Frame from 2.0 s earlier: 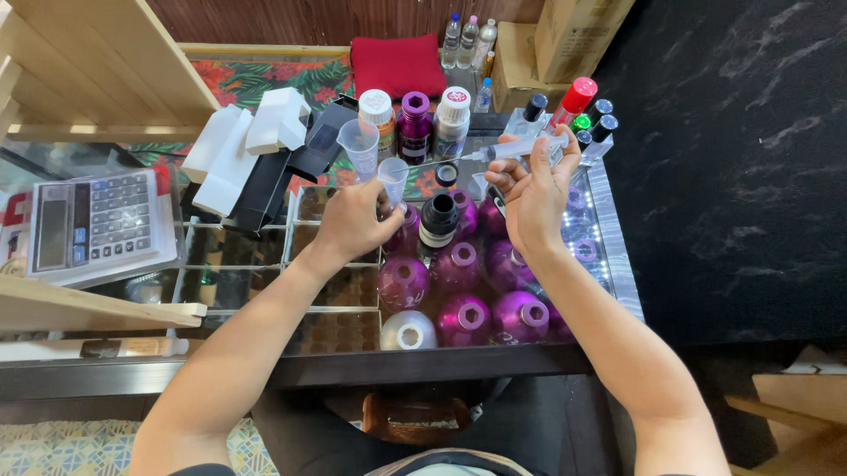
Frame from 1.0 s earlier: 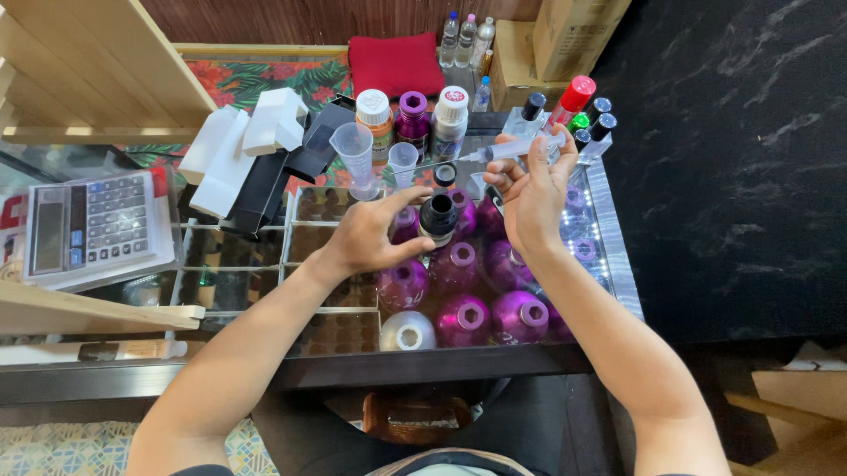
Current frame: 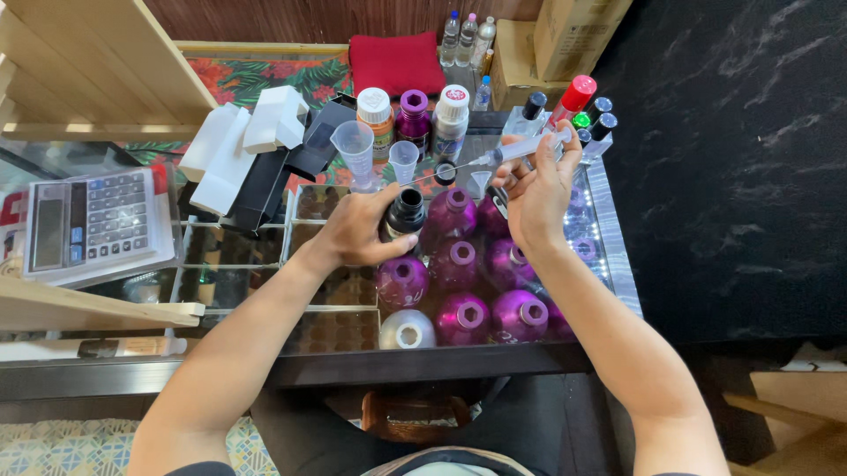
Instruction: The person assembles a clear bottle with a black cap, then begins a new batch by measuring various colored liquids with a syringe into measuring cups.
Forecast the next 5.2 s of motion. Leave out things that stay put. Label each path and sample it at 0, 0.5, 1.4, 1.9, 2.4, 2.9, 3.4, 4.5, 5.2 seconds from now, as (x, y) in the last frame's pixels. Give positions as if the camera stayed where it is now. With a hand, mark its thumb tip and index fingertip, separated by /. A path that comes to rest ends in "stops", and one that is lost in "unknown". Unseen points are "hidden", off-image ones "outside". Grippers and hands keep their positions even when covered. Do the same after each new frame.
clear syringe with long needle: (520, 149) (522, 151) (522, 151) (520, 151) (519, 152) (515, 153) (515, 153) (467, 209) hidden
right hand: (557, 138)/(566, 124) (560, 137)/(569, 121) (558, 137)/(567, 121) (558, 138)/(564, 123) (557, 138)/(561, 123) (552, 137)/(556, 121) (549, 139)/(553, 124) (450, 213)/(443, 186) (445, 201)/(444, 173)

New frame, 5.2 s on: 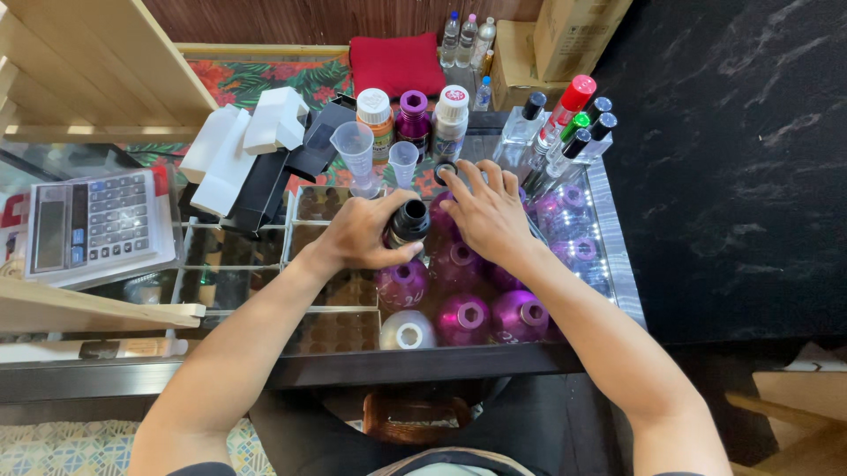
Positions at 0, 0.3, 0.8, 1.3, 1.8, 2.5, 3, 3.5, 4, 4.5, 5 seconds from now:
black screw cap: (445, 173) (444, 184) (445, 192) (452, 194) (448, 194) (462, 174) hidden hidden hidden hidden hidden
small translucent bottle plug: (445, 172) (444, 183) (445, 190) (452, 192) (446, 195) (438, 199) hidden hidden hidden (428, 208) (426, 210)
left hand: (419, 249)/(422, 202) (420, 248)/(423, 201) (422, 251)/(425, 203) (424, 251)/(426, 205) (424, 252)/(427, 206) (424, 252)/(426, 206) (424, 250)/(425, 206) (425, 251)/(428, 204) (436, 251)/(436, 197) (435, 248)/(434, 195) (441, 252)/(442, 195)
right hand: (444, 201)/(444, 173) (442, 201)/(449, 188) (445, 207)/(452, 199) (445, 211)/(452, 195) (443, 211)/(451, 181) (459, 186)/(468, 167) (444, 211)/(436, 206) (440, 218)/(433, 205) (438, 202)/(430, 198) (430, 213)/(421, 196) (437, 203)/(417, 193)

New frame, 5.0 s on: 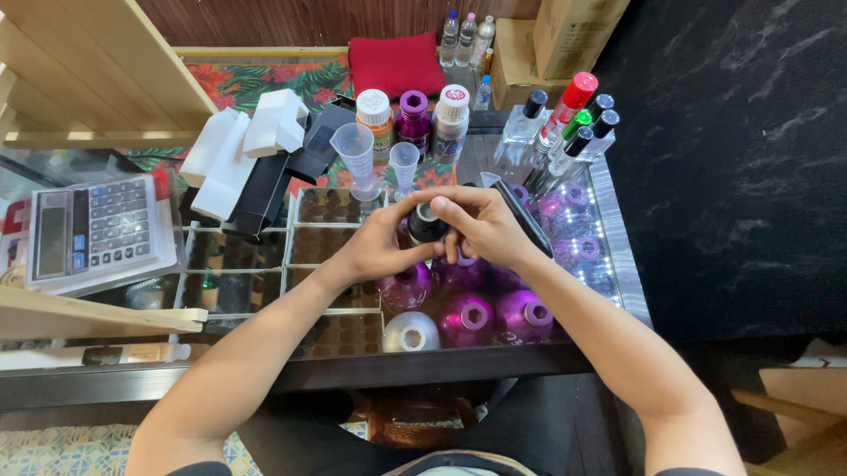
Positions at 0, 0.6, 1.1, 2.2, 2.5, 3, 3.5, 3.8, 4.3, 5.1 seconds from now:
black screw cap: hidden (468, 191) (468, 191) (468, 191) (468, 191) (468, 191) (468, 191) (466, 195) (440, 200) (432, 206)
left hand: (443, 253)/(444, 195) (423, 211)/(437, 197) (424, 209)/(439, 196) (422, 207)/(439, 193) (421, 204)/(443, 189) (421, 201)/(442, 188) (447, 249)/(442, 199) (443, 243)/(439, 202) stops
right hand: (438, 204)/(419, 194) (433, 201)/(411, 193) (434, 200)/(411, 198) (439, 210)/(412, 201) (437, 205)/(415, 194) (428, 197)/(415, 200) (479, 167)/(475, 162) (465, 211)/(465, 191) (436, 216)/(432, 189) (427, 221)/(447, 203)

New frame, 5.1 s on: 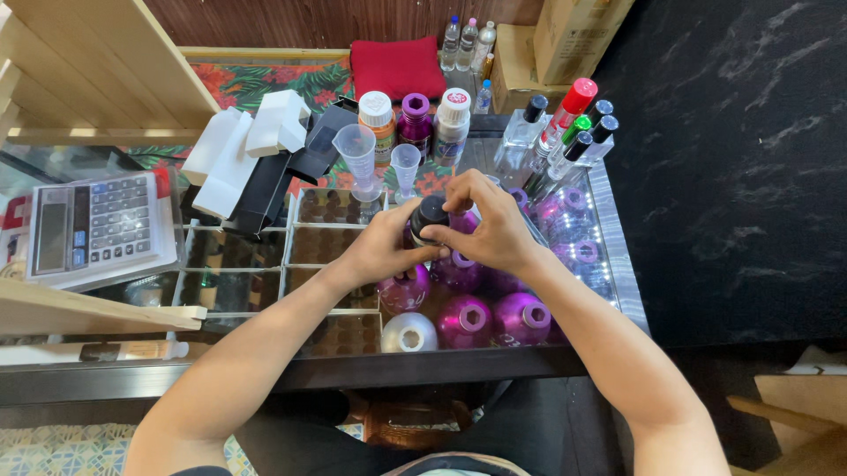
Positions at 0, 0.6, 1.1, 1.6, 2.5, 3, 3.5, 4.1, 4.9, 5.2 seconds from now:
black bottle with pale label: (423, 229) (422, 231) (422, 230) (426, 231) (416, 232) (416, 234) (422, 236) (424, 236) (470, 160) (485, 146)
black screw cap: (433, 209) (430, 212) (432, 212) (439, 213) (449, 221) (454, 224) (456, 220) (458, 220) (502, 143) (504, 132)
left hand: (440, 244)/(438, 209) (439, 243)/(436, 207) (438, 244)/(435, 210) (445, 252)/(439, 215) (429, 245)/(430, 240) (430, 243)/(424, 244) (437, 252)/(434, 246) (442, 258)/(437, 251) (436, 229)/(428, 214) (422, 226)/(411, 217)
right hand: (427, 224)/(448, 206) (439, 228)/(448, 187) (432, 226)/(448, 194) (435, 228)/(427, 196) (433, 237)/(445, 208) (432, 223)/(459, 223) (438, 211)/(469, 229) (441, 208)/(466, 229) (492, 156)/(507, 128) (498, 142)/(515, 115)

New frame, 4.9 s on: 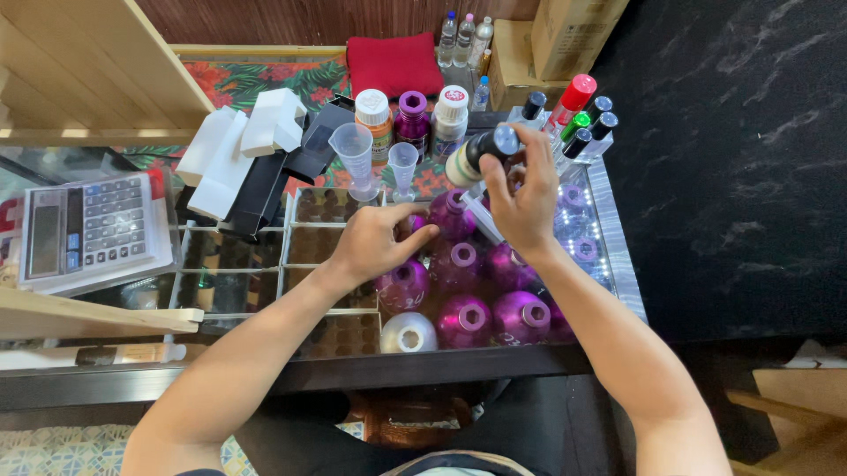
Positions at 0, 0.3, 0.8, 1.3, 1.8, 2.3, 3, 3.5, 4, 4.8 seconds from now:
black bottle with pale label: (470, 160) (481, 144) (480, 147) (484, 128) stops
black screw cap: (502, 141) (502, 130) (492, 121) (490, 108) stops
small clear measuring cup: (402, 167) (402, 167) (402, 167) (402, 167) (400, 155) (400, 154) (446, 171) (464, 154) (485, 140) (468, 151)
large clear measuring cup: (355, 155) (355, 155) (355, 155) (355, 155) (355, 155) (355, 155) (355, 155) (363, 159) (414, 189) (414, 191)
left hand: (434, 228)/(426, 213) (421, 225)/(409, 216) (418, 224)/(409, 210) (418, 222)/(408, 206) (414, 220)/(405, 195) (414, 213)/(391, 164) (395, 187)/(362, 175) (383, 172)/(346, 150) (424, 206)/(410, 166) (425, 207)/(413, 170)
right hand: (491, 154)/(506, 126) (497, 140)/(514, 113) (486, 157)/(515, 107) (466, 179)/(483, 160) (460, 184)/(480, 161) (434, 201)/(446, 150) (429, 193)/(444, 163) (452, 170)/(458, 139) (480, 152)/(485, 117) (474, 161)/(469, 131)

